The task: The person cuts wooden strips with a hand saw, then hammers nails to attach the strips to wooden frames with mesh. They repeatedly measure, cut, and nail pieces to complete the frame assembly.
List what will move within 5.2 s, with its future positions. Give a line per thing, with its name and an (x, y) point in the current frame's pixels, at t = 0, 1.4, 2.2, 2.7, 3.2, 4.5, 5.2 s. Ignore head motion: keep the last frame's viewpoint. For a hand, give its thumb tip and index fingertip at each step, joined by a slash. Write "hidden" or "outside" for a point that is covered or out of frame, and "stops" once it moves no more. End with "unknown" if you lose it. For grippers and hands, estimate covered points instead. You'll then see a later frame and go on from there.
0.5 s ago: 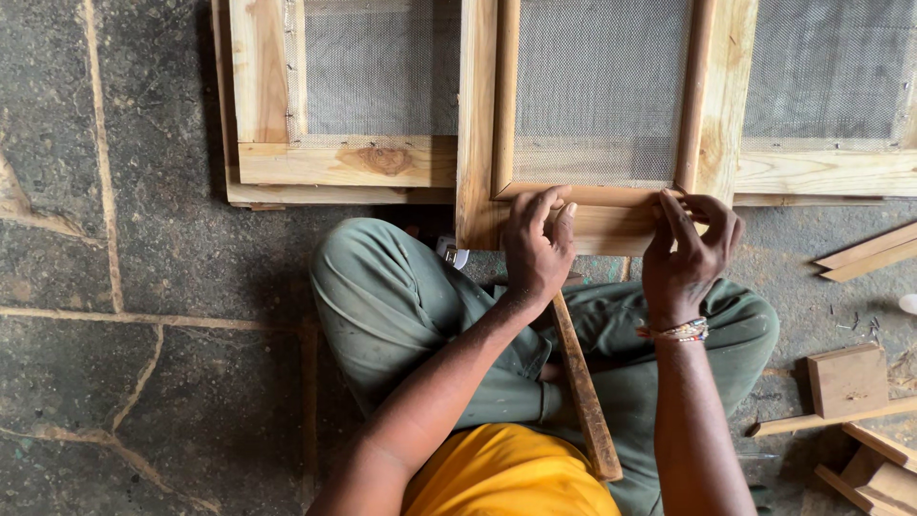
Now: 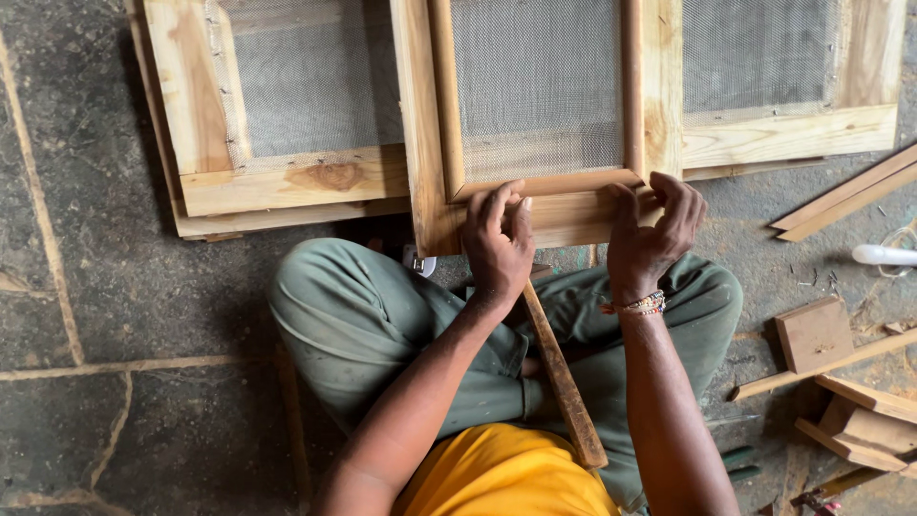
left hand: (528, 200)/(521, 183) (583, 182)/(583, 168) (553, 179)/(565, 159) (551, 174)/(564, 155) (563, 178)/(562, 154) (556, 178)/(554, 146) (548, 174)/(548, 145)
right hand: (622, 182)/(651, 181) (610, 197)/(630, 178) (627, 179)/(641, 168) (627, 180)/(643, 168) (627, 177)/(641, 167) (633, 192)/(637, 179) (631, 195)/(631, 185)

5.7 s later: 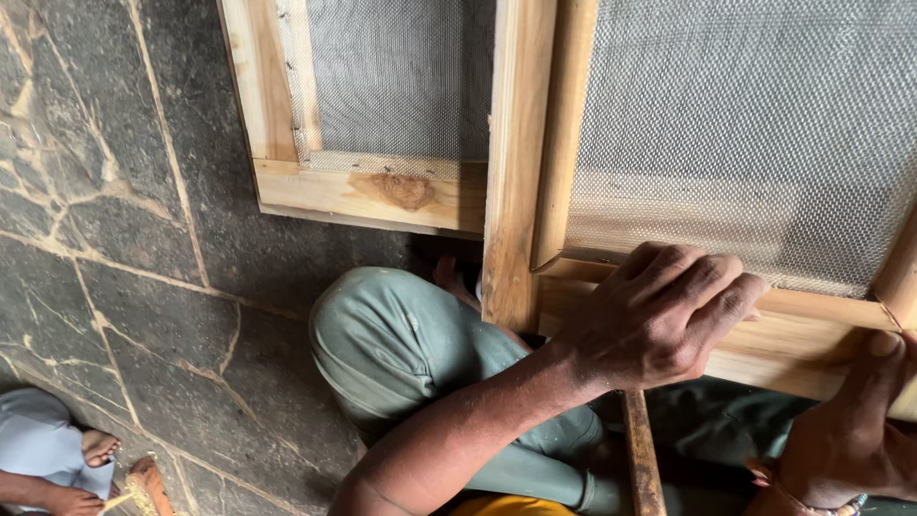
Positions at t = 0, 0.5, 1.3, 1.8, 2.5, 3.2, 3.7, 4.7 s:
short mitred wooden strip: (709, 291) (715, 291) (698, 289) (728, 302) (721, 263) (766, 270) (790, 274) (772, 307)
left hand: (746, 311)/(760, 276) (740, 307)/(768, 276) (714, 294)/(752, 286) (755, 314)/(776, 313) (803, 284)/(842, 283) (812, 266)/(887, 272) (826, 274)/(914, 276) (860, 336)/(862, 324)
right hand: (878, 363)/(875, 339) (863, 357)/(865, 343) (862, 321)/(913, 336) (859, 333)/outside (853, 290)/outside outside outside (891, 359)/outside

